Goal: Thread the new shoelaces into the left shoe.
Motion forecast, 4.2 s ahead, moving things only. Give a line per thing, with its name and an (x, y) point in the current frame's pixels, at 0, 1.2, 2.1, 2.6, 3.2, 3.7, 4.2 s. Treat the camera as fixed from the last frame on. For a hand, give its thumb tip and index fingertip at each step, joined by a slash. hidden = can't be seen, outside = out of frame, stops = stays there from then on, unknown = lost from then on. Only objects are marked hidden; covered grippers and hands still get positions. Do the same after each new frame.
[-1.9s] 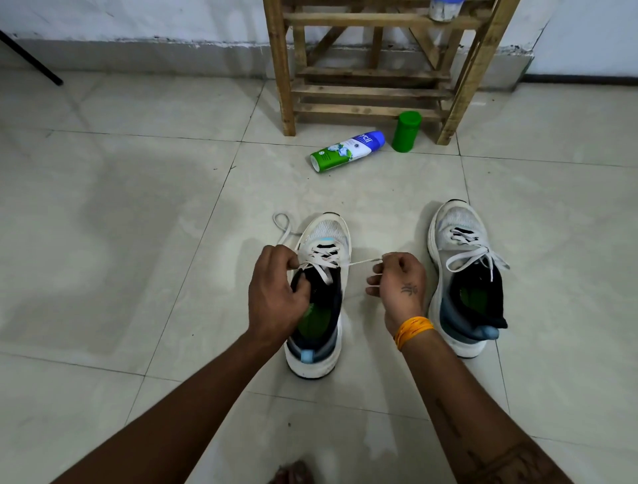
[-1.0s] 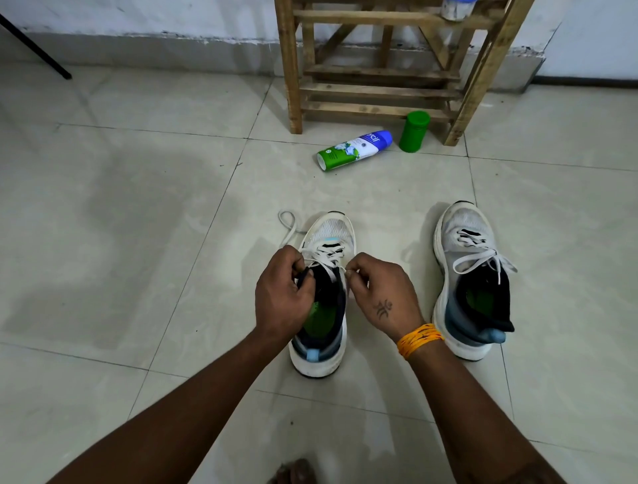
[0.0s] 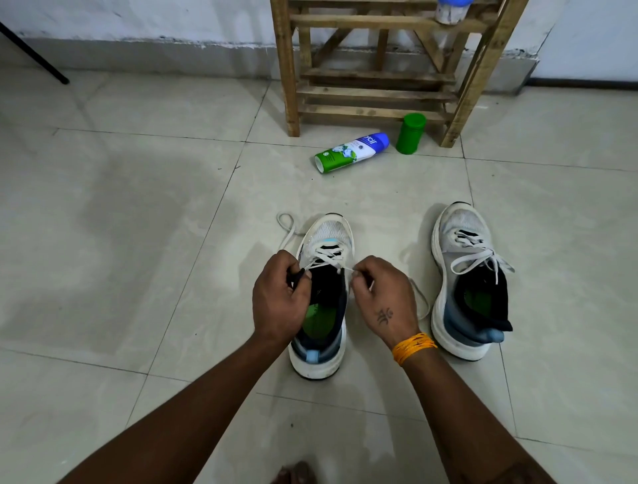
white shoelace: (327, 259) (342, 256) (333, 236) (329, 234) (324, 240) (327, 247) (329, 249)
left hand: (303, 274)/(292, 280) (355, 257)/(348, 254) (336, 215)/(326, 233) (326, 209)/(322, 223) (328, 209)/(325, 219) (331, 217)/(331, 210) (313, 243)/(312, 249)
right hand: (364, 273)/(364, 276) (359, 250)/(352, 241) (343, 243)/(334, 241) (336, 238)/(331, 232) (337, 226)/(332, 234) (350, 237)/(341, 250) (360, 243)/(354, 250)

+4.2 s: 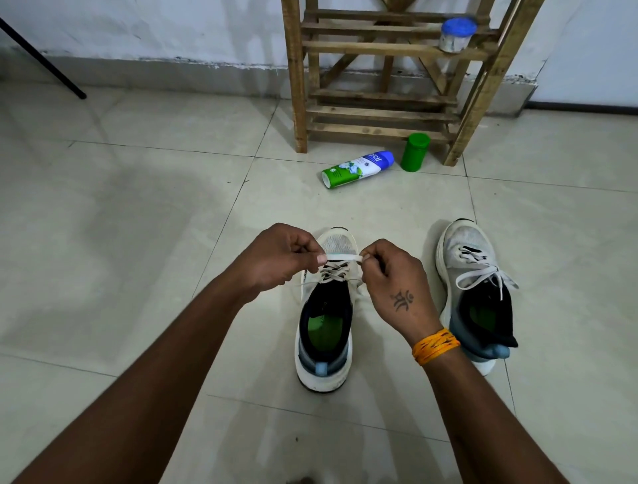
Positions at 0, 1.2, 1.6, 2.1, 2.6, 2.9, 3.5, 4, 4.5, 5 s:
white shoelace: (338, 262) (326, 271) (329, 270) (330, 268) (332, 268) (328, 276) stops
left hand: (322, 257)/(321, 262) (305, 290)/(303, 286) (310, 290)/(308, 285) (313, 291)/(312, 285) (308, 284)/(313, 283) (258, 292)/(262, 296) (267, 298)/(267, 298) (272, 303)/(270, 302) (290, 290)/(285, 295) (319, 261)/(318, 273)
right hand: (368, 257)/(362, 264) (331, 277)/(331, 287) (328, 283)/(334, 298) (329, 282)/(338, 301) (322, 280)/(320, 283) (348, 304)/(355, 293) (347, 304)/(354, 294) stops

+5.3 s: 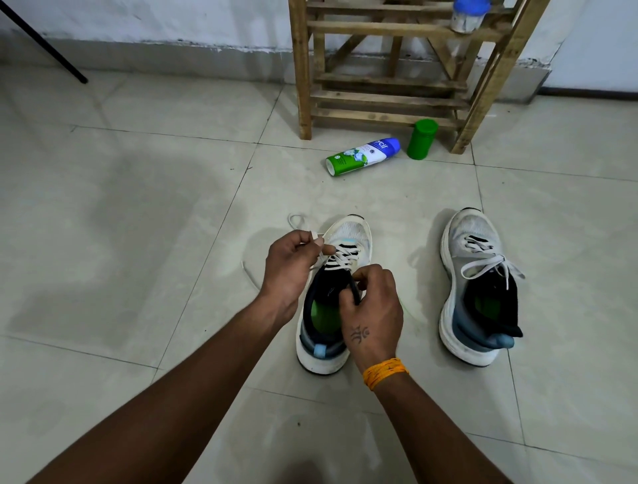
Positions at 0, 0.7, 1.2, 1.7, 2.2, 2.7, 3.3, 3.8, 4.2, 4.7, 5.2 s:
white shoelace: (334, 256) (317, 205) (311, 213) (302, 211) (299, 251) (340, 257) (317, 272) (341, 256) stops
left hand: (319, 241)/(326, 245) (312, 168)/(327, 171) (303, 164)/(320, 169) (303, 171)/(318, 177) (307, 202)/(318, 205) (331, 256)/(335, 261) (329, 232)/(334, 238) (338, 274)/(343, 277) (339, 276)/(345, 270) (343, 281)/(340, 279) (344, 281)/(340, 278)
right hand: (348, 290)/(357, 282) (322, 230)/(323, 247) (318, 250)/(325, 263) (300, 229)/(301, 249) (313, 252)/(309, 264) (338, 276)/(351, 268) (332, 272)/(323, 264) (349, 285)/(351, 277) (353, 284)/(353, 273) (358, 283)/(355, 272) (349, 287)/(350, 273)

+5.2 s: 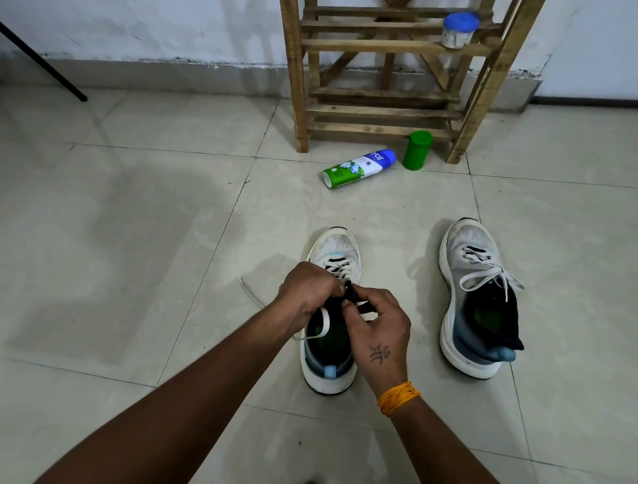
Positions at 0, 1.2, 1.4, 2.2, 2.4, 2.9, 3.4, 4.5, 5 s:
left hand: (343, 296)/(339, 293) (344, 289)/(352, 292) (336, 298)/(346, 283) (315, 297)/(307, 297) (316, 296)/(307, 299) (315, 295)/(305, 300) (314, 292)/(304, 299) (311, 290)/(304, 294) (356, 279)/(352, 263)
right hand: (348, 302)/(349, 288) (361, 288)/(356, 286) (371, 286)/(364, 290) (387, 293)/(387, 298) (376, 292)/(379, 282) (382, 302)/(385, 299) (387, 305)/(391, 303) (361, 282)/(361, 286) (358, 267)/(355, 269)

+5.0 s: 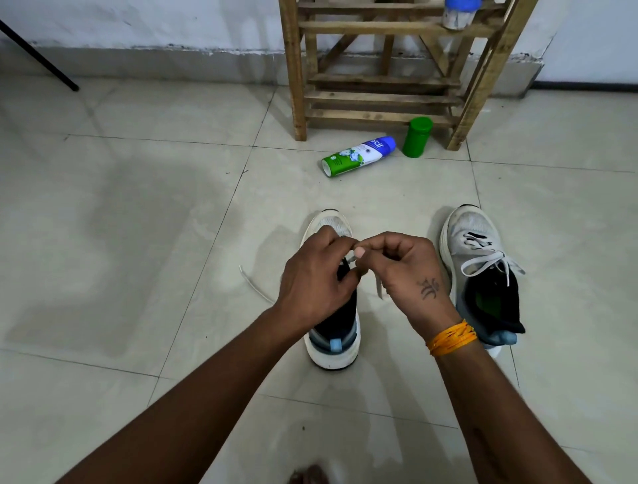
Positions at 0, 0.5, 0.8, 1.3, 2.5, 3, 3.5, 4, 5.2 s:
white and blue sneaker: (334, 304) (334, 304) (334, 304) (334, 304) (334, 304) (330, 290) (327, 295) (328, 292) (327, 288)
white shoelace: (353, 256) (345, 251) (345, 250) (339, 242) (331, 254) (331, 255) (329, 255) (329, 252) (324, 261)
left hand: (359, 265)/(354, 249) (338, 229)/(343, 228) (340, 227)/(342, 229) (331, 231)/(333, 230) (328, 255)/(330, 250) (312, 277)/(313, 275) (307, 280)/(306, 276) (312, 283)/(315, 277) (280, 275)/(285, 277)
right hand: (360, 253)/(357, 255) (352, 235)/(343, 239) (377, 254)/(375, 260) (361, 249)/(359, 254) (332, 257)/(334, 257) (338, 263)/(332, 264) (323, 273)/(326, 285) (323, 274)/(336, 283) (341, 289)/(352, 290)

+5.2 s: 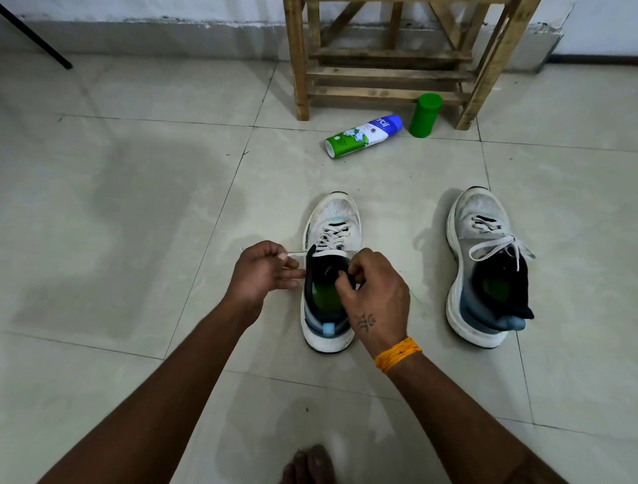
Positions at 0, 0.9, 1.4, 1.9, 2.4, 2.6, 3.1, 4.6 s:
white shoelace: (327, 245) (322, 245) (323, 243) (325, 244) (331, 238) (331, 238) (313, 234) (306, 212)
left hand: (281, 260)/(286, 262) (279, 276)/(278, 273) (277, 274)/(279, 277) (286, 268)/(284, 273) (308, 234)/(312, 245) (315, 232)/(310, 237) (291, 198)/(307, 205) (306, 163)/(326, 171)
right hand: (344, 274)/(355, 276) (350, 271)/(358, 266) (352, 269)/(359, 265) (358, 270)/(362, 266) (355, 269)/(362, 266) (356, 271)/(363, 267) (351, 262)/(361, 260) (308, 238)/(308, 260)

